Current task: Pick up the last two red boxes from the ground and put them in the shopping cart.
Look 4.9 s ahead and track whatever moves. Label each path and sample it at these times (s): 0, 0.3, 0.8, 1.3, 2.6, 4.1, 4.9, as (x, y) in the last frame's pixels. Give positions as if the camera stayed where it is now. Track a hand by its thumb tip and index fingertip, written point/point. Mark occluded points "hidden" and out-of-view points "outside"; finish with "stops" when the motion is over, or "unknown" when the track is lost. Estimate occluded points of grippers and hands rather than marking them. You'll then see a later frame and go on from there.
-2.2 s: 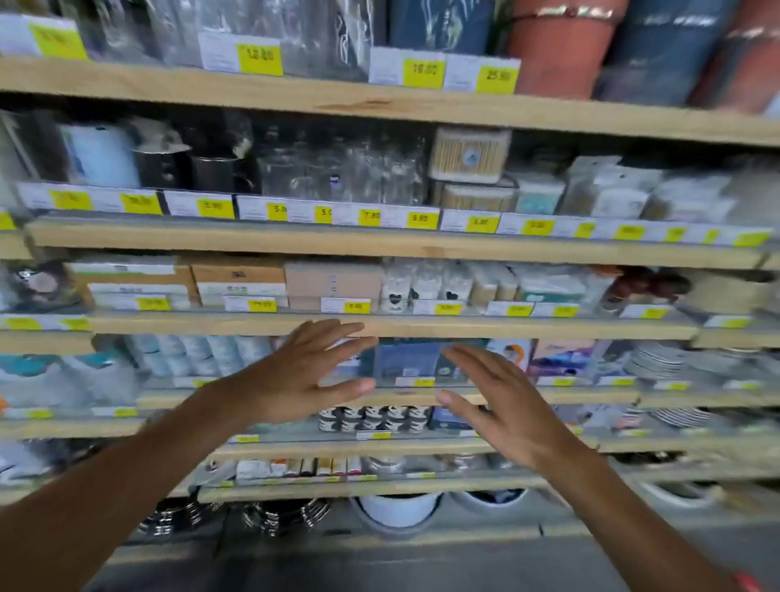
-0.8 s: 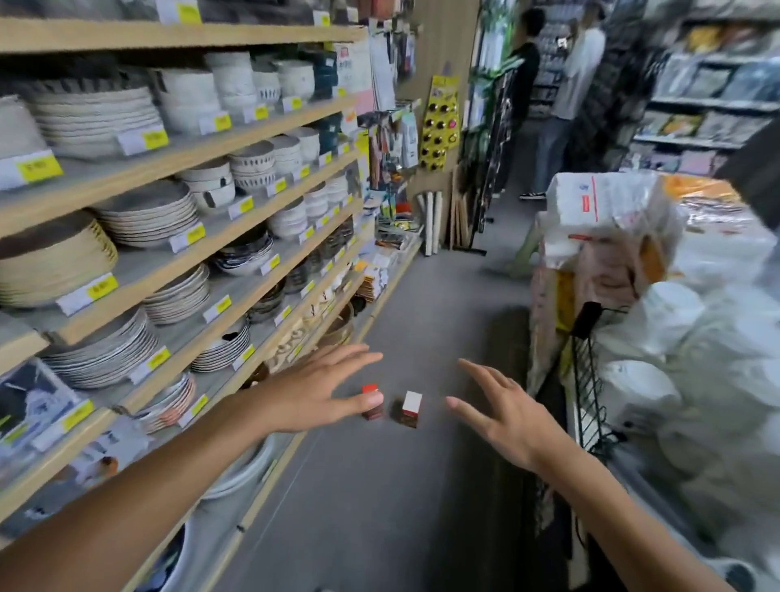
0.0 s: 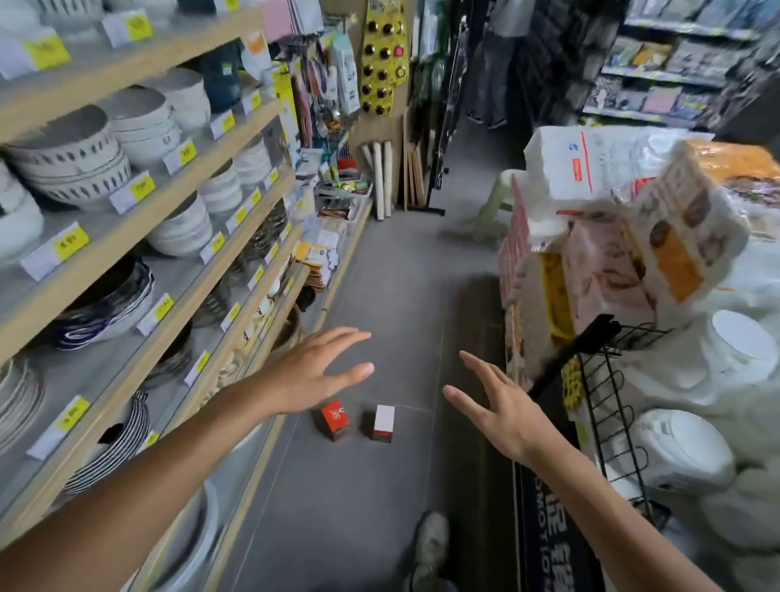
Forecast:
small red box with red logo top: (335, 420) (335, 420) (335, 420) (335, 420) (334, 419) (303, 247) (59, 337)
small red box with white top: (384, 422) (384, 422) (384, 422) (384, 422) (383, 408) (375, 248) (215, 256)
left hand: (372, 366)/(372, 329) (374, 307)/(365, 289) (357, 330)/(352, 319) (344, 389)/(339, 387) (353, 406)/(321, 420) (331, 253)/(298, 232) (118, 349)/outside
right hand: (448, 387)/(462, 349) (427, 318)/(435, 297) (395, 325)/(406, 310) (374, 385)/(393, 374) (373, 418)/(389, 398) (371, 265)/(385, 238) (223, 306)/(224, 220)

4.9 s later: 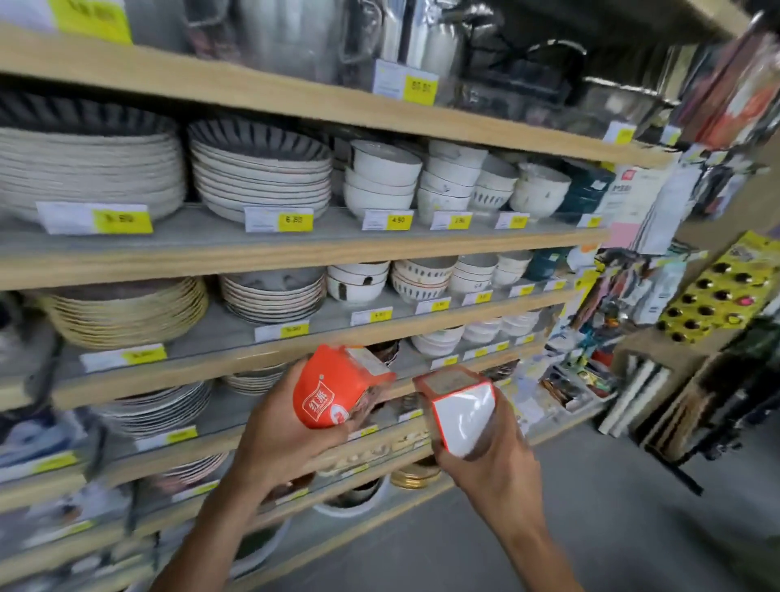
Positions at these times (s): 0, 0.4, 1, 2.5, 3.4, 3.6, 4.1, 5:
small red box with red logo top: (339, 386) (167, 432) outside hidden hidden hidden hidden hidden
small red box with white top: (458, 410) (322, 391) outside hidden hidden hidden hidden hidden
left hand: (360, 432)/(328, 362) (222, 476)/(151, 411) unknown
right hand: (435, 454)/(485, 391) (307, 446)/(341, 359) outside unknown

